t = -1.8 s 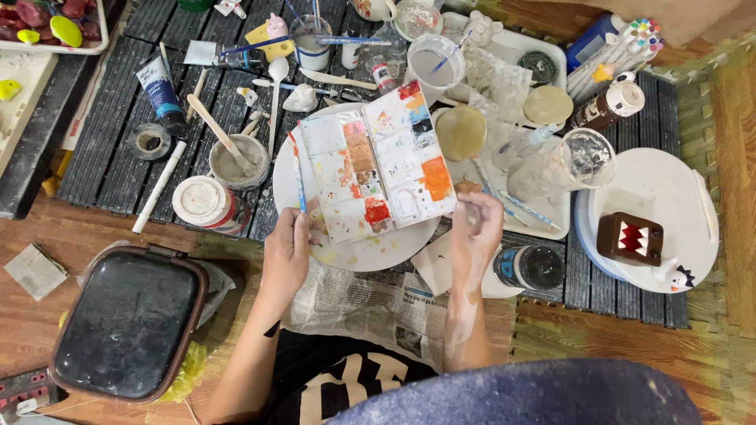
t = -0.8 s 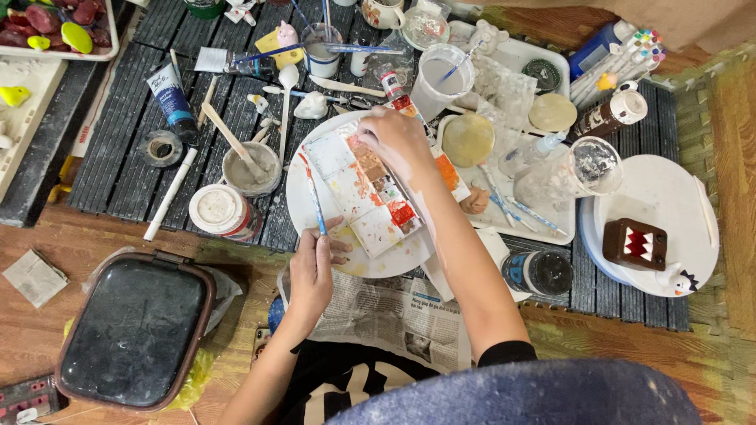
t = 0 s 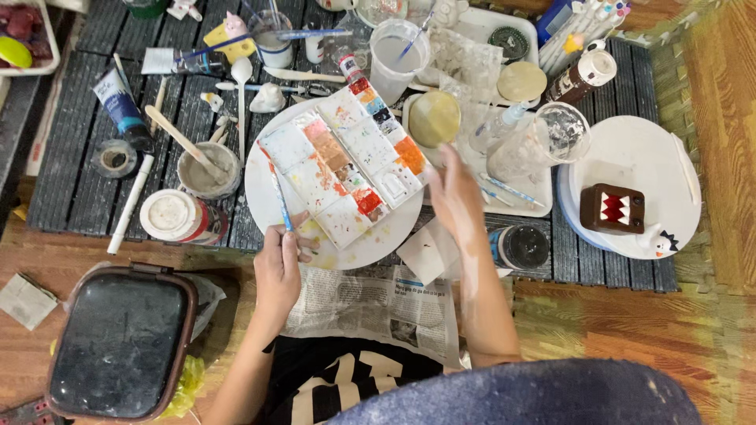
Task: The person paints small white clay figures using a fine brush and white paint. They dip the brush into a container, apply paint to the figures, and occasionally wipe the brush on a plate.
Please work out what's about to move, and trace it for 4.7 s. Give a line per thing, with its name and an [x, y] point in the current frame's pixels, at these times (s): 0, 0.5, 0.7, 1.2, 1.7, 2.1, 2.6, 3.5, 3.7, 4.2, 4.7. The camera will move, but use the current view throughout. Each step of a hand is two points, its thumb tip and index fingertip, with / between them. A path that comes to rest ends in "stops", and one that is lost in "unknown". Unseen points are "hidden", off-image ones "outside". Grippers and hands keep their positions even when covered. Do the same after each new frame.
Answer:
white folding paint palette: [348, 162] [320, 175] [314, 176] [347, 184] [397, 173] [366, 177] [245, 140] [65, 174] [75, 175] [85, 176] [82, 170]
blue paintbrush with orange tip: [280, 195] [224, 206] [218, 207] [237, 208] [290, 206] [288, 203] [237, 92] [49, 128] [77, 127] [59, 127] [51, 115]
white clay figure: [268, 99] [268, 99] [268, 99] [268, 99] [268, 99] [268, 99] [252, 100] [215, 101] [238, 101] [255, 103] [246, 82]
left hand: [289, 233]/[301, 223] [249, 241]/[264, 237] [244, 244]/[255, 248] [262, 243]/[267, 244] [291, 245]/[286, 244] [290, 245]/[281, 247] [230, 155]/[224, 146] [54, 164]/[48, 163] [73, 165]/[58, 167] [77, 150]/[36, 142] [70, 134]/[34, 116]
right hand: [429, 169]/[437, 150] [372, 222]/[365, 192] [331, 265]/[342, 214] [363, 254]/[386, 196] [411, 235]/[436, 196] [383, 241]/[403, 207] [288, 245]/[308, 190] [188, 99]/[180, 89] [232, 95]/[230, 87] [267, 119]/[257, 74] [254, 94]/[245, 72]

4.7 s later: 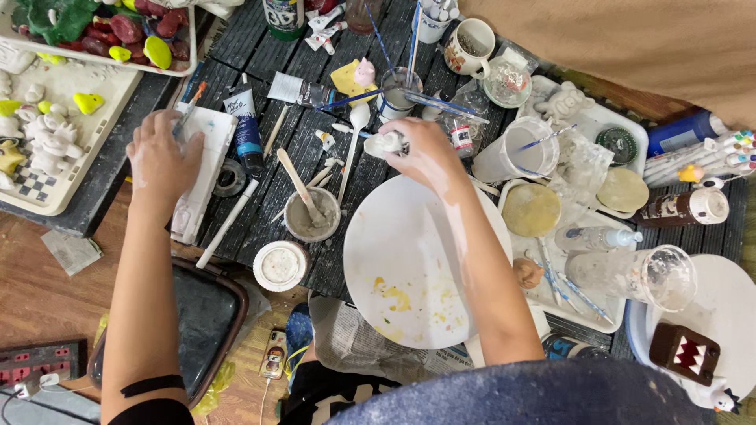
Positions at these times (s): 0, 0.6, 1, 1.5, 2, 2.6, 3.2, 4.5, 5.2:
blue paintbrush with orange tip: [187, 113] [199, 102] [183, 125] stops
white clay figure: [384, 144] [431, 245] [429, 268] [429, 268] [429, 268] [429, 268] [429, 268] [440, 277] [435, 274]
small white clay piece: hidden hidden hidden hidden hidden [362, 257] [398, 263] [391, 267] [391, 267]
left hand: [200, 138]/[175, 115] [219, 129]/[207, 101] [334, 161]/[334, 157] [338, 164]/[336, 157] [333, 139]/[328, 139] [369, 263]/[367, 251] [392, 266]/[388, 257] [333, 182]/[330, 176] [336, 168]/[326, 157]
right hand: [385, 153]/[383, 132] [427, 267]/[432, 235] [379, 174]/[380, 161] [359, 166]/[357, 160] [343, 176]/[351, 168] [430, 207]/[431, 197] [462, 279]/[462, 271] [430, 283]/[439, 254] [425, 282]/[435, 253]

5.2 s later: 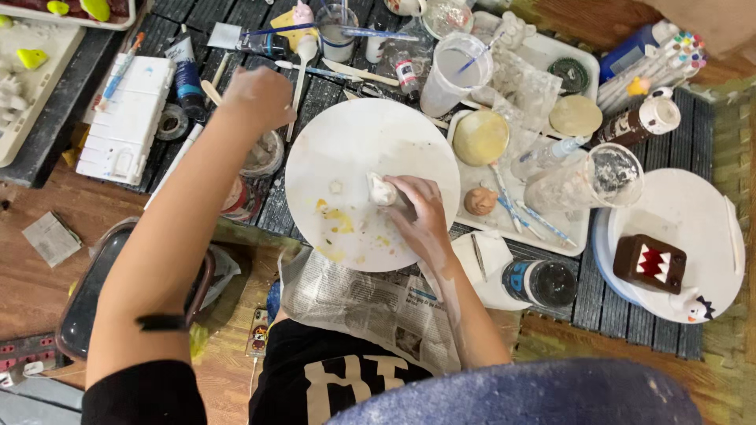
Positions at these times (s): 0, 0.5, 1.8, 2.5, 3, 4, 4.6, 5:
small white clay piece: [335, 187] [335, 187] [361, 197] [358, 193] [356, 190] [341, 193] hidden hidden
tiny white clay bit: hidden [355, 213] [385, 190] [384, 189] [378, 184] [378, 188] [380, 183] [384, 185]
left hand: [289, 113]/[278, 103] [361, 217]/[349, 208] [380, 196]/[385, 189] [379, 195]/[386, 188] [377, 192]/[370, 186] [372, 191]/[378, 182] [371, 189]/[376, 181] [372, 193]/[382, 184]
right hand: [382, 211]/[387, 179] [382, 209]/[389, 178] [383, 213]/[392, 181] [387, 212]/[392, 180] [412, 207]/[418, 181] [386, 213]/[394, 182] stops

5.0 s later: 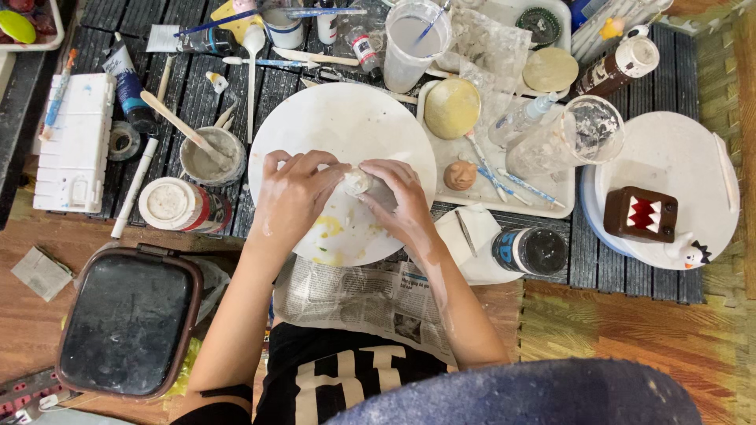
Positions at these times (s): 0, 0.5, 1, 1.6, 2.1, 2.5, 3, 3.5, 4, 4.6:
tiny white clay bit: hidden hidden hidden [381, 183] [350, 174] [349, 175] [374, 176] [373, 193] stops
right hand: [361, 199]/[363, 166] [389, 188]/[394, 160] [368, 208]/[374, 200] [386, 195]/[382, 189] [357, 180]/[356, 174] [361, 183]/[357, 177] [382, 181]/[383, 172] [375, 202]/[382, 192] stops

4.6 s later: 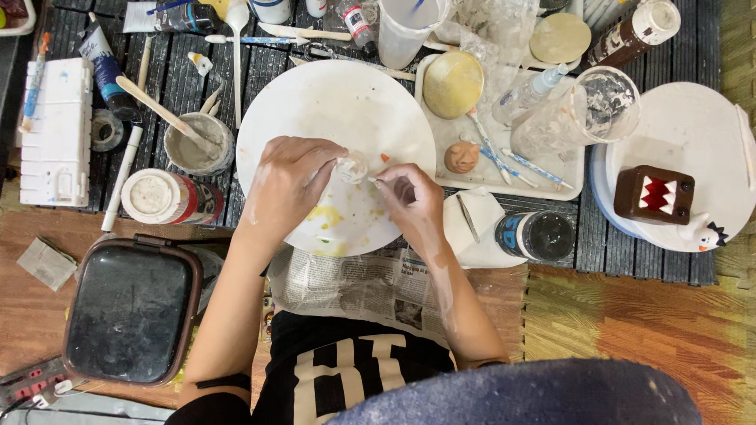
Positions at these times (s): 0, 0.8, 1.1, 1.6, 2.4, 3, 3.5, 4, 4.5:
small white clay piece: hidden [305, 176] [305, 180] [326, 204] [349, 196] stops
tiny white clay bit: [341, 159] [337, 140] [345, 132] stops
tiny white clay bit: [372, 178] [373, 185] [373, 185] [373, 185] [374, 200] [367, 183] [367, 171] [366, 176] [366, 168]
left hand: [332, 166]/[338, 155] [327, 163]/[336, 144] [308, 185]/[309, 165] [319, 209]/[325, 190] [350, 205]/[338, 191] stops
right hand: [376, 184]/[385, 179] [388, 165]/[395, 159] [389, 171]/[396, 165] [380, 197]/[384, 190] [373, 215]/[375, 197] [368, 189]/[371, 178] [367, 176]/[370, 166] stops

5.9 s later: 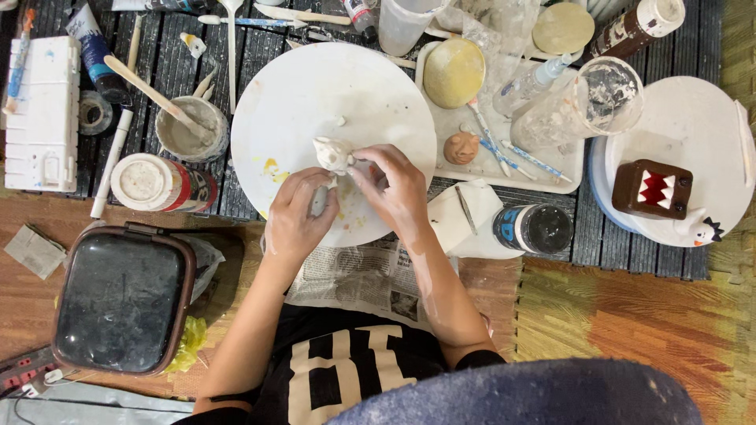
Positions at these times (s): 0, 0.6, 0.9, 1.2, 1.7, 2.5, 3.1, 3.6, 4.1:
tiny white clay bit: [351, 161] [358, 161] [356, 164] [355, 163] [355, 165] [354, 177] [350, 177] [392, 141] [387, 139]
right hand: [352, 171]/[357, 153] [359, 166]/[369, 165] [358, 167]/[364, 159] [361, 167]/[362, 160] [357, 171]/[362, 160] [359, 178]/[362, 172] [357, 180]/[364, 174] [392, 151]/[395, 136] [354, 193]/[356, 178]

